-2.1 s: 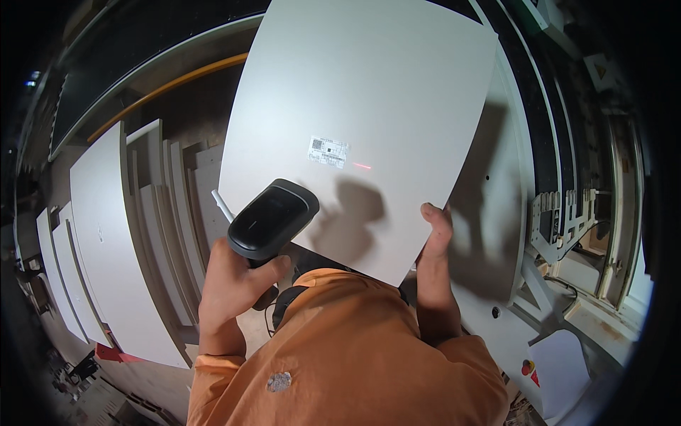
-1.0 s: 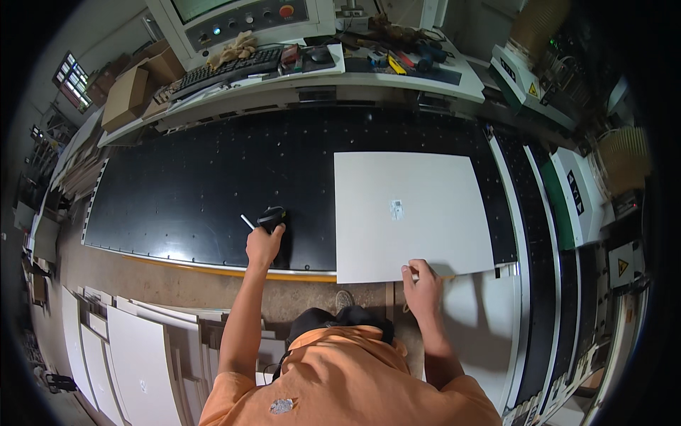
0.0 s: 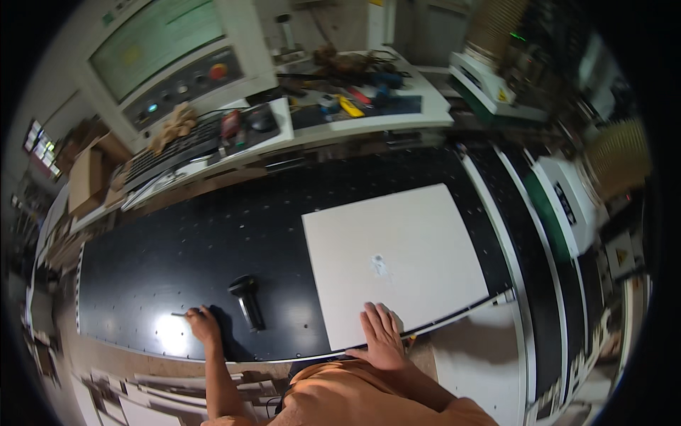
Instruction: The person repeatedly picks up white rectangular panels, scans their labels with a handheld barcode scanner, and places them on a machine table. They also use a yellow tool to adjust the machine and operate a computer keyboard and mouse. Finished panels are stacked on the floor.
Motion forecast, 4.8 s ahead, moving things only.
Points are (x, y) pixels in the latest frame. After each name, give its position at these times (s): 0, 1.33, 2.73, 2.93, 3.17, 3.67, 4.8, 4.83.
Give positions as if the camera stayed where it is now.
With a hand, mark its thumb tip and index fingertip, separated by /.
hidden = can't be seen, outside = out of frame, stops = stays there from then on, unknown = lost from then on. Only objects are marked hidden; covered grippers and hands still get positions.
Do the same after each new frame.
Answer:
white rectangular panel with label: (394, 261) (441, 184) (515, 163) stops
black handheld barcode scanner: (247, 298) (247, 298) (251, 284) (258, 174) (284, 95) (306, 84) (279, 107) (279, 107)
white cigarette: (179, 314) (170, 307) (172, 306) (188, 297) (192, 295) (201, 282) (231, 327) (232, 325)
left hand: (202, 306)/(197, 310) (191, 303)/(186, 307) (190, 298)/(194, 307) (207, 299)/(206, 307) (210, 297)/(209, 304) (217, 290)/(218, 294) (259, 344)/(253, 337) (260, 341)/(254, 334)
right hand: (350, 352)/(365, 314) (404, 242)/(433, 225) (253, 307)/(262, 279) (263, 201)/(269, 175) (284, 107)/(294, 96) (306, 86)/(323, 77) (226, 343)/(231, 335) (227, 340)/(233, 332)

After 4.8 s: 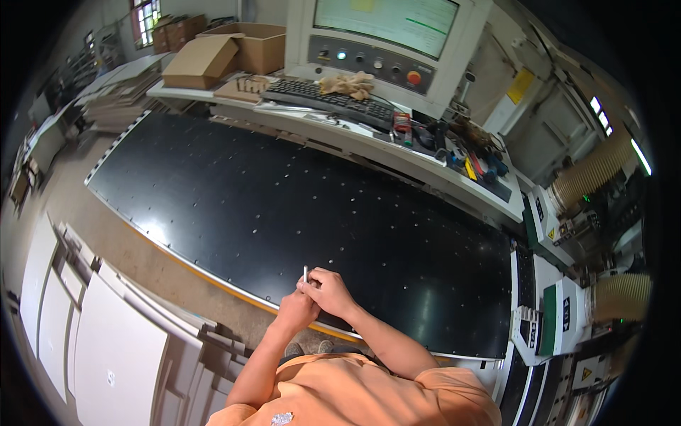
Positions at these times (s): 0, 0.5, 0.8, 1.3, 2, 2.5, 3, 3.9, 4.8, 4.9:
white cigarette: (305, 275) (358, 124) hidden hidden hidden hidden hidden hidden hidden hidden
yellow air blow gun with hose: hidden hidden hidden (417, 362) (444, 376) (383, 365) (426, 360) (447, 379) (362, 356) (350, 358)
left hand: (318, 302)/(315, 292) (312, 280)/(305, 283) (308, 276)/(302, 280) (284, 246)/(278, 255) (274, 230)/(269, 240) (267, 224)/(263, 233) (267, 223)/(263, 231) (266, 220)/(262, 228) stops
right hand: (300, 285)/(305, 281) (365, 130)/(368, 132) (367, 136)/(373, 134) (429, 372)/(436, 374) (437, 373)/(432, 371) (388, 377)/(372, 373) (416, 365)/(406, 362) (439, 382)/(430, 371) (365, 365)/(345, 372) (356, 369)/(340, 380)

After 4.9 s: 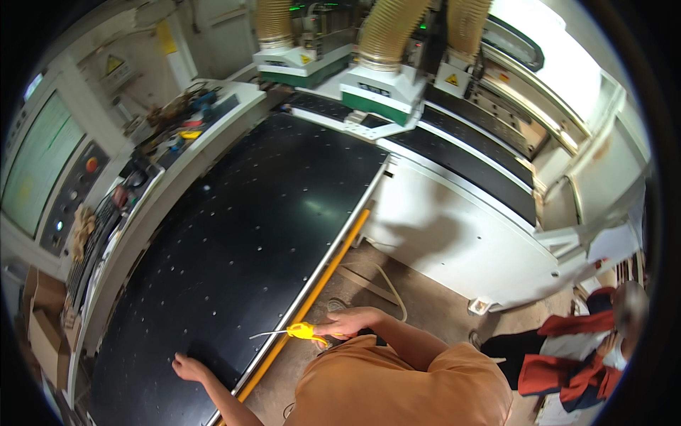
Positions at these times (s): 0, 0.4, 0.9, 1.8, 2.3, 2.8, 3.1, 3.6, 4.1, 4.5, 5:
yellow air blow gun with hose: (303, 332) (304, 312) (323, 273) (334, 260) (387, 230) (361, 232) (356, 240) (357, 244) (326, 261) (296, 330) (297, 344)
left hand: (176, 354)/(182, 357) (179, 352)/(188, 358) (178, 354)/(188, 361) (177, 352)/(186, 360) (175, 354)/(185, 361) (173, 360)/(176, 362) (169, 365)/(172, 367) (164, 371)/(168, 375) (165, 370)/(169, 374) (169, 366)/(176, 368) (167, 365)/(173, 367)
right hand: (315, 331)/(331, 342) (316, 312)/(319, 325) (330, 281)/(330, 294) (335, 270)/(338, 278) (380, 241)/(376, 247) (362, 243)/(357, 250) (359, 251)/(354, 258) (360, 254)/(352, 263) (333, 269)/(337, 286) (306, 322)/(321, 337) (307, 339)/(319, 349)

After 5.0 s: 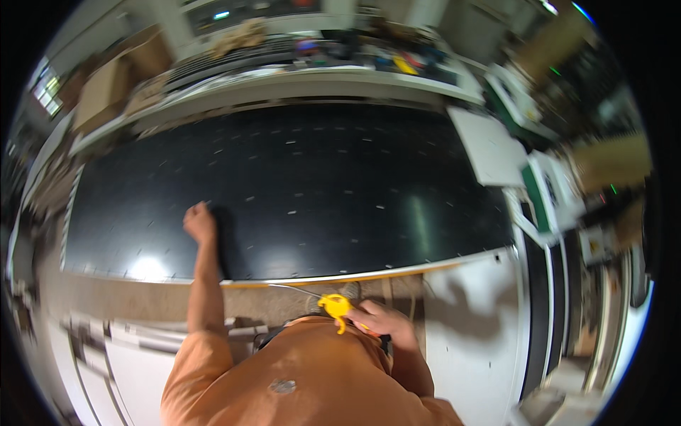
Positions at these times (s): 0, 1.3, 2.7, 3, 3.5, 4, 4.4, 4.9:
yellow air blow gun with hose: (337, 308) (323, 285) (322, 279) (343, 261) (368, 235) (370, 236) (373, 233) (382, 231)
left hand: (199, 203)/(201, 209) (197, 192)/(191, 196) (195, 192)/(191, 194) (192, 193)/(187, 195) (171, 218)/(171, 224) (170, 212)/(167, 216) (172, 210)/(165, 213) (173, 205)/(169, 208)
right hand: (346, 311)/(342, 324) (328, 304)/(327, 305) (325, 302)/(326, 293) (345, 288)/(345, 279) (368, 260)/(367, 253) (369, 258)/(367, 257) (369, 253)/(366, 251) (375, 253)/(371, 249)

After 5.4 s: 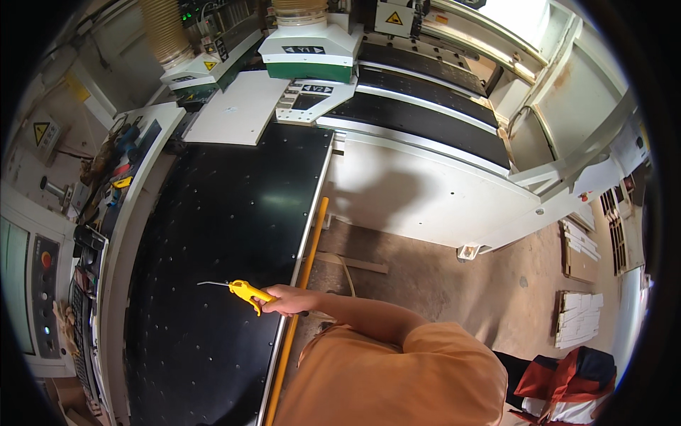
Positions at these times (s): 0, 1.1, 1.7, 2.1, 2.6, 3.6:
yellow air blow gun with hose: (248, 292) (370, 221) (341, 229) (335, 237) (292, 327) (329, 244)
left hand: outside (160, 348)/(164, 355) stops
right hand: (262, 308)/(262, 308) (359, 235)/(361, 235) (339, 245)/(339, 247) (336, 249)/(332, 256) (303, 326)/(313, 332) (329, 260)/(330, 263)

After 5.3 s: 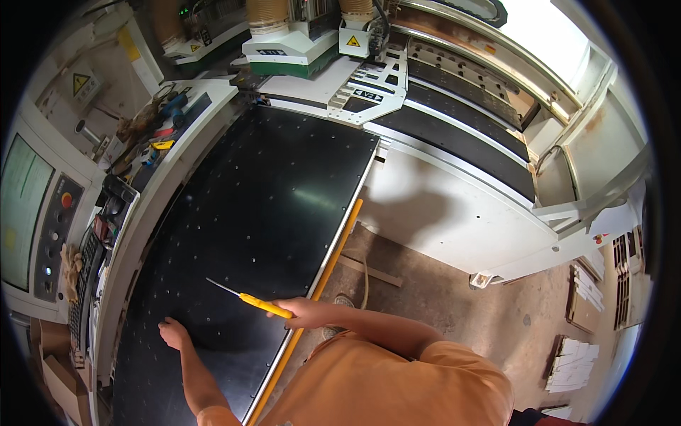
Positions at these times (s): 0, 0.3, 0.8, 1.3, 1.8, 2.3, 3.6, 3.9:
yellow air blow gun with hose: (262, 305) (239, 299) (253, 292) (279, 241) (297, 198) (285, 185) (288, 171) (360, 102)
left hand: (165, 318)/(168, 325) (165, 318)/(165, 325) (169, 317)/(169, 325) (164, 324)/(164, 332) (176, 331)/(179, 342) (194, 294)/(194, 306) (194, 293)/(197, 305) (202, 280)/(205, 292)
right hand: (288, 325)/(270, 309) (268, 321)/(251, 298) (274, 312)/(264, 299) (294, 270)/(287, 256) (316, 214)/(306, 210) (310, 195)/(299, 197) (308, 180)/(301, 184) (356, 110)/(359, 115)

